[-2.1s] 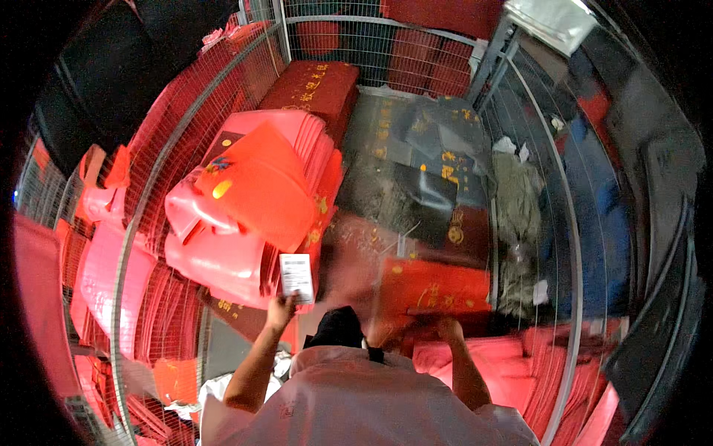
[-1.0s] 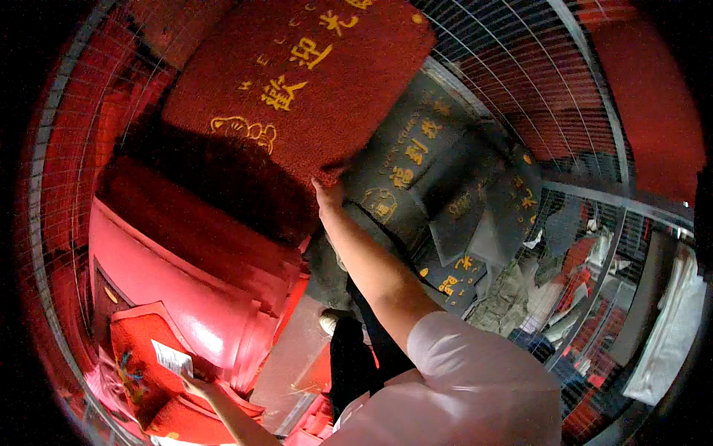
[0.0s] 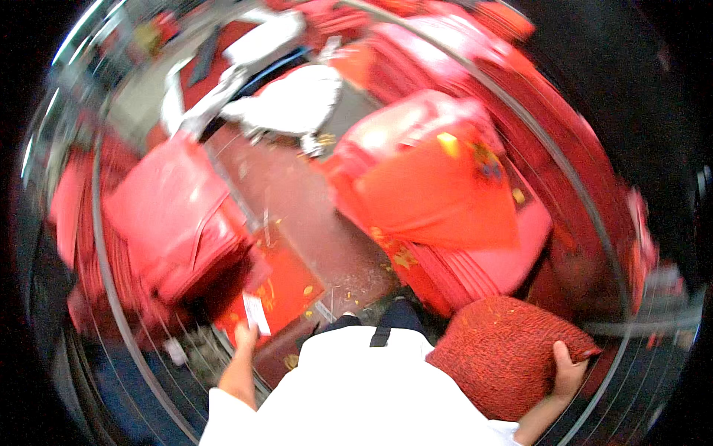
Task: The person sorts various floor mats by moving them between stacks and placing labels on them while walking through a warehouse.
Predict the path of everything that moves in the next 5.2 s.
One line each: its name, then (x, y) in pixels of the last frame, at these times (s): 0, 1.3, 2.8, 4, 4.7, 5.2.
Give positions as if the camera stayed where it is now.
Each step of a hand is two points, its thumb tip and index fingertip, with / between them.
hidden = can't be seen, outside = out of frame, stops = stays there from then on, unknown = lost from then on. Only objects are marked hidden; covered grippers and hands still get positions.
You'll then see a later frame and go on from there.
dark red welcome mat with gold cat and black backing: (507, 355) (235, 66) (179, 58) (176, 17) outside outside
white shipping label: (256, 313) (157, 153) (136, 118) (174, 40) (218, 13) (237, 8)
left hand: (253, 322)/(252, 325) (157, 158)/(161, 162) (133, 121)/(134, 125) (170, 43)/(169, 45) (217, 15)/(216, 17) (241, 7)/(239, 8)
right hand: (557, 346)/(567, 331) (226, 20)/(230, 15) (159, 29)/(166, 26) (187, 15)/(188, 14) outside outside

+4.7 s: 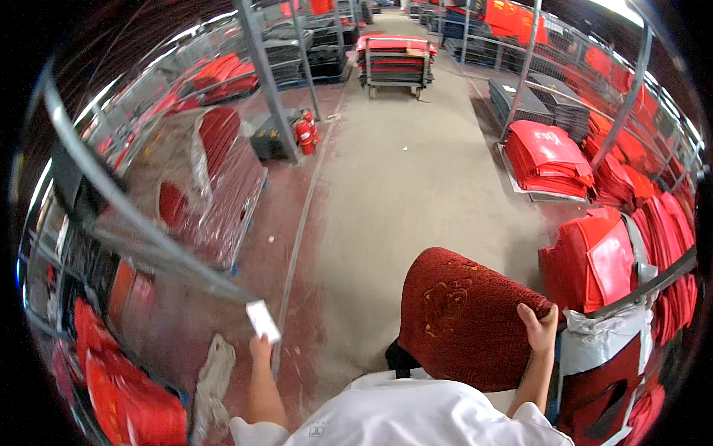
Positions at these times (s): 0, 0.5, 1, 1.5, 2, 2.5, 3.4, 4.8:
dark red welcome mat with gold cat and black backing: (468, 321) (478, 195) (491, 126) (495, 80) (501, 53) (437, 28) (411, 66) (409, 61)
white shipping label: (263, 321) (308, 275) (404, 107) (455, 87) (461, 53) (419, 16) (422, 54) (417, 36)
left hand: (272, 334)/(273, 337) (311, 264)/(307, 269) (395, 111)/(392, 114) (453, 87)/(454, 91) (461, 55)/(463, 57) (426, 22)/(422, 23) (426, 53)/(427, 55) (416, 39)/(410, 39)
right hand: (525, 308)/(537, 311) (496, 139)/(501, 146) (499, 80)/(502, 82) (495, 49)/(496, 49) (514, 27)/(519, 25) (446, 2)/(440, 2) (426, 41)/(425, 42) (420, 36)/(419, 37)

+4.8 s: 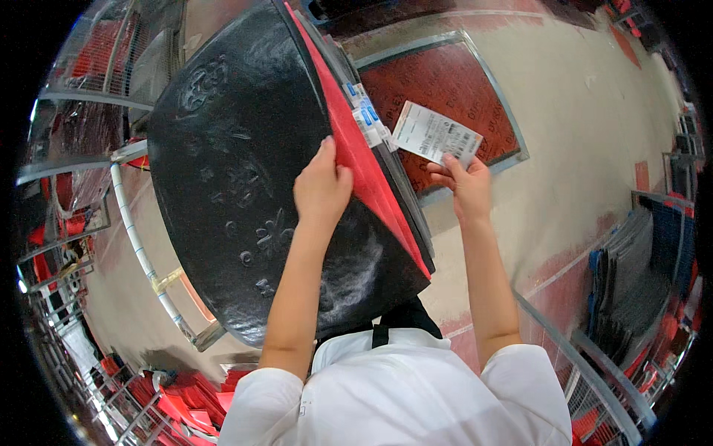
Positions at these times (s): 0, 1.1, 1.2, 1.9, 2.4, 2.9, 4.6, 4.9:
dark red welcome mat with gold cat and black backing: (262, 184) (226, 359) (226, 359) hidden hidden hidden hidden hidden
white shipping label marked 336-802 043: hidden hidden hidden (340, 425) (342, 420) outside outside outside
left hand: (342, 163)/(325, 133) outside outside (343, 412)/(344, 412) (343, 409)/(344, 413) outside outside outside
right hand: (437, 157)/(434, 151) (342, 223)/(328, 204) (330, 237)/(315, 221) (322, 413)/(323, 415) (336, 414)/(336, 413) outside (317, 412)/(317, 408) (302, 396)/(300, 392)

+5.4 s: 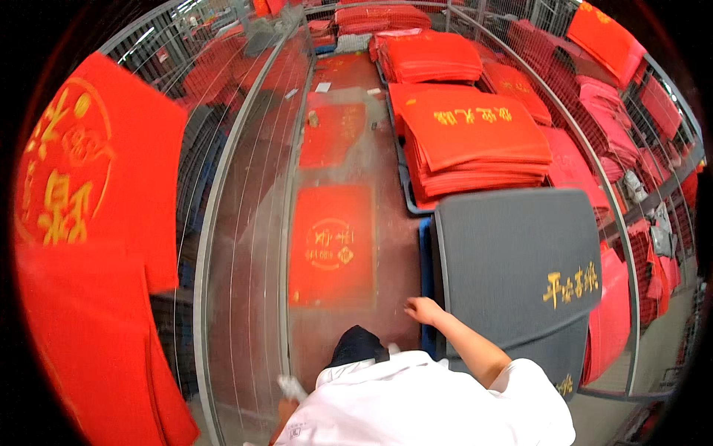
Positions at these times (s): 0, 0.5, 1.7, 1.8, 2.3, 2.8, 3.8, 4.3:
white shipping label marked 336-802 043: (292, 388) (298, 229) (291, 157) (294, 151) (314, 132) (328, 124) (428, 246) outside
bright red mat with gold characters: (429, 50) (429, 50) (368, 88) (368, 86) (354, 68) (296, 63) (233, 165) hidden
left hand: (298, 386)/(297, 391) (296, 238)/(297, 244) (286, 158)/(285, 161) (289, 153)/(287, 156) (310, 134)/(309, 137) (324, 125)/(323, 127) (424, 236)/(422, 235) outside
right hand: (406, 310)/(407, 305) (431, 249)/(432, 251) (373, 122)/(378, 126) (375, 119)/(376, 124) (341, 89)/(344, 93) (290, 95)/(290, 98) (217, 233)/(211, 240) unknown

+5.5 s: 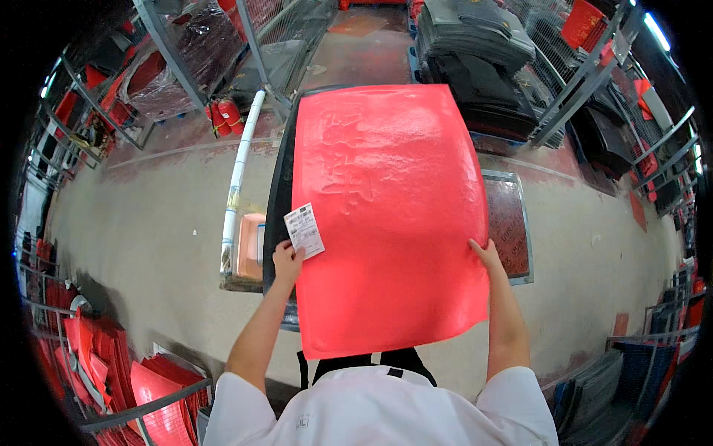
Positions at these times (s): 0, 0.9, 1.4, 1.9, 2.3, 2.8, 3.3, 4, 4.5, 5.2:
white shipping label marked 336-802 043: (304, 231) (282, 195) (451, 223) (511, 238) (461, 192) hidden hidden hidden hidden hidden
bright red mat with gold characters: (388, 217) (376, 203) (369, 205) (369, 205) (372, 193) (335, 241) stops
left hand: (302, 249)/(296, 245) (273, 208)/(267, 204) (438, 238)/(438, 241) (467, 221)/(457, 192) (452, 208)/(449, 199) (356, 360)/(355, 355) outside (272, 445)/outside outside outside
right hand: (470, 241)/(484, 236) (460, 233)/(469, 231) (476, 221)/(478, 218) (518, 253)/(516, 250) (462, 199)/(463, 201) (421, 250)/(424, 231) (293, 420)/(290, 417) (254, 440)/(252, 438) outside outside

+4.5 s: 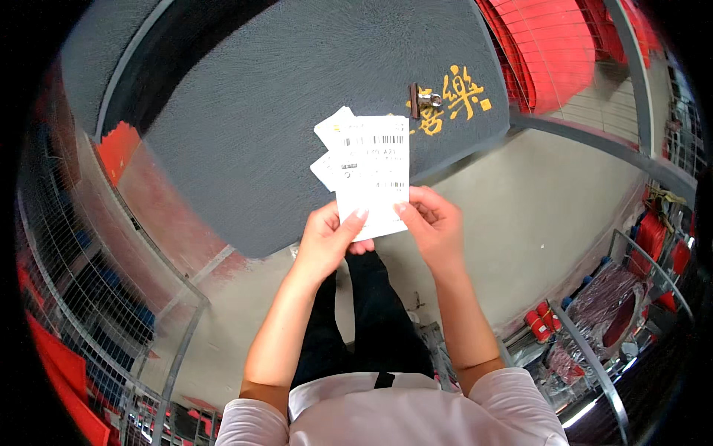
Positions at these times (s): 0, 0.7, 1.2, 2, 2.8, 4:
bunch of white shipping labels: (368, 173) outside outside (582, 418) (595, 410) (597, 420)
left hand: (355, 205)/(371, 212) outside outside (573, 404)/(563, 402) (594, 382)/(586, 381) (599, 383)/(589, 378)
right hand: (400, 206)/(394, 196) outside outside (563, 413)/(572, 408) (571, 403)/(576, 404) (580, 396)/(574, 397)

